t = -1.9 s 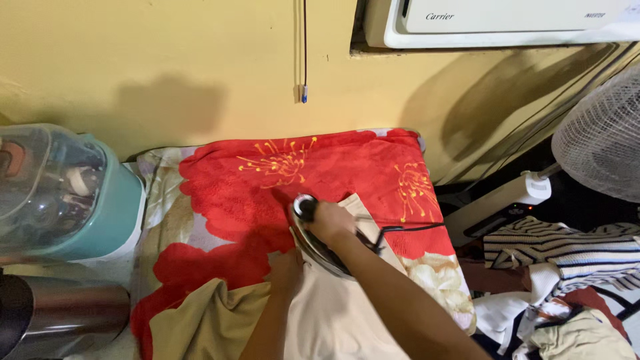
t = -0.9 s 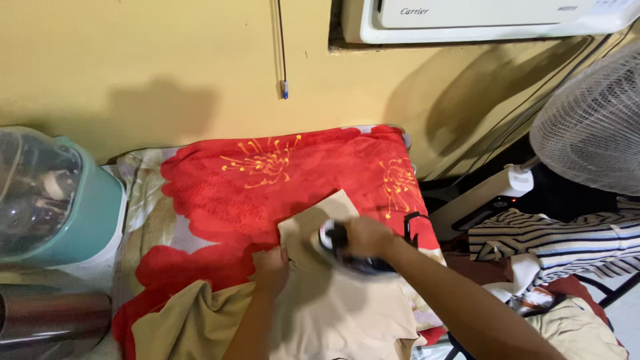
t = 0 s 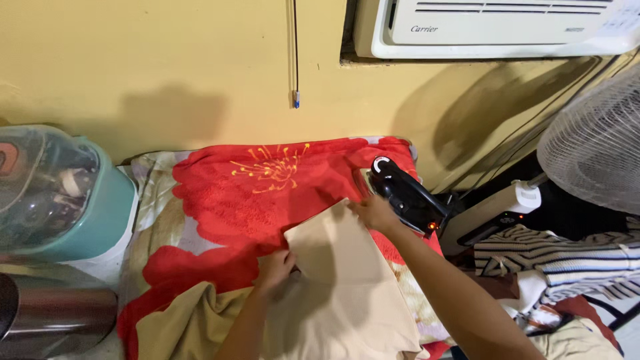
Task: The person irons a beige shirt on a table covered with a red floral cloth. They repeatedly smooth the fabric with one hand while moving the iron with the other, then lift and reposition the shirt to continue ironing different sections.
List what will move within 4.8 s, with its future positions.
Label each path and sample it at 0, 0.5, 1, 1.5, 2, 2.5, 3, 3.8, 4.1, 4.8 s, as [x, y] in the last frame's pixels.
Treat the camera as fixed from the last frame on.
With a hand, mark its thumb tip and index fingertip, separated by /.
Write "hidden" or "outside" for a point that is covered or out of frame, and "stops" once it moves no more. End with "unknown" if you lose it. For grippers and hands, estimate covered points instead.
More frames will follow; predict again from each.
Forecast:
black electric iron: [405, 197] [405, 197] [405, 197] [405, 197] [405, 197] [405, 197] [405, 197] [396, 204] [370, 247] [347, 256]
beige shirt: [305, 305] outside [376, 308] [324, 316] [274, 315] [227, 291] [257, 272] [254, 279] [245, 279] [240, 277]
left hand: [296, 255]/[293, 260] [378, 305]/[373, 301] [330, 278]/[346, 268] [275, 275]/[269, 225] outside/[31, 256] [179, 178]/[178, 171] [271, 195]/[267, 185] [348, 292]/[356, 278] [311, 261]/[306, 245] [308, 297]/[313, 291]
right hand: [344, 204]/[359, 213] [361, 269]/[352, 267] [447, 138]/[411, 114] [348, 169]/[351, 134] [469, 145]/[432, 129] [364, 241]/[363, 248] [379, 255]/[380, 251] [386, 193]/[399, 180] [349, 228]/[369, 224] [336, 236]/[345, 239]

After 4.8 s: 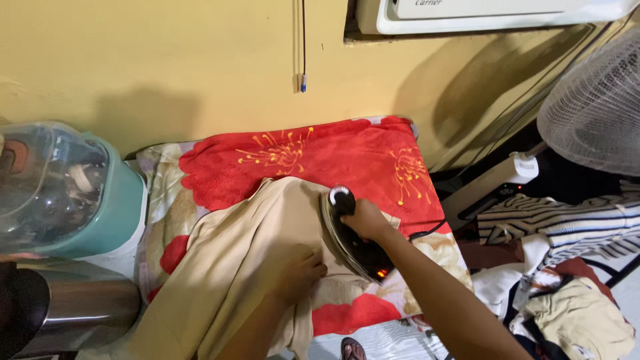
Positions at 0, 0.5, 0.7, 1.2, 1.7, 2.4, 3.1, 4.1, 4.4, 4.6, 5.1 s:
black electric iron: [357, 236] [353, 233] [353, 234] [349, 262] [347, 268] [347, 229] [384, 249] [418, 244] [434, 236] [447, 217] [440, 216]
left hand: [319, 280]/[323, 275] [353, 289]/[352, 286] [346, 285]/[349, 278] [317, 262]/[307, 252] [317, 259]/[309, 258] [318, 260]/[308, 259] [317, 257]/[307, 254] [312, 257]/[302, 253] stops
right hand: [343, 219]/[352, 222] [350, 209]/[358, 203] [341, 209]/[352, 215] [340, 236]/[346, 245] [346, 244]/[350, 243] [356, 219]/[356, 225] [376, 247]/[372, 234] [368, 236]/[367, 226] [375, 240]/[367, 227] [375, 224]/[374, 215] [374, 221]/[374, 213]

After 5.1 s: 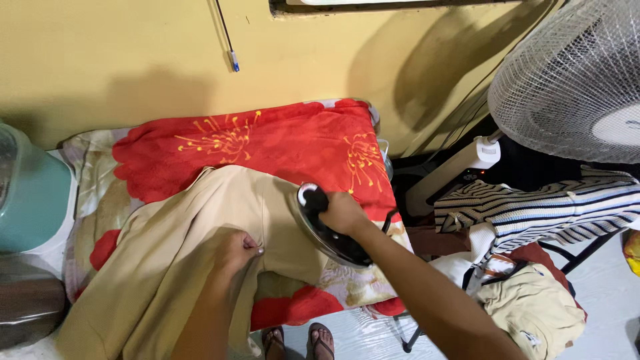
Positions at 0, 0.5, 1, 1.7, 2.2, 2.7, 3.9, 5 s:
black electric iron: [331, 226] [326, 230] [306, 225] [290, 226] [293, 253] [298, 241] [303, 200] [322, 202]
beige shirt: [190, 260] [191, 256] [186, 256] [181, 260] [184, 262] [188, 262] [184, 246] [184, 246]
left hand: [262, 251]/[253, 248] [263, 251]/[253, 249] [264, 250]/[255, 247] [266, 252]/[257, 249] [267, 248]/[261, 246] [268, 250]/[259, 247] [271, 223]/[258, 197] [257, 220]/[246, 196]
right hand: [323, 217]/[325, 207] [318, 218]/[322, 210] [292, 206]/[307, 208] [272, 200]/[285, 216] [274, 231]/[284, 240] [288, 227]/[294, 235] [306, 182]/[304, 186] [321, 195]/[323, 195]

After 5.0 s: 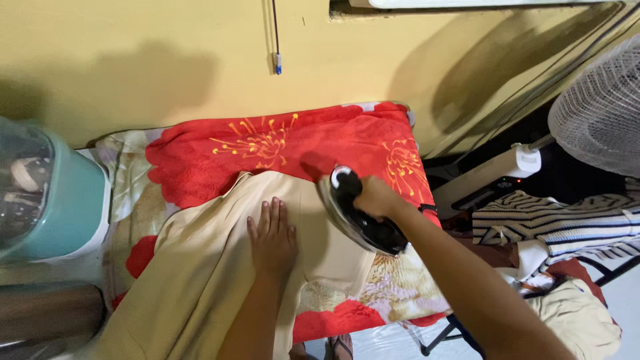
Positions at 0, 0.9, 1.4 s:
black electric iron: [360, 212] [371, 168] [399, 138]
right hand: [361, 205]/[361, 204] [386, 164]/[381, 148] [408, 150]/[418, 134]

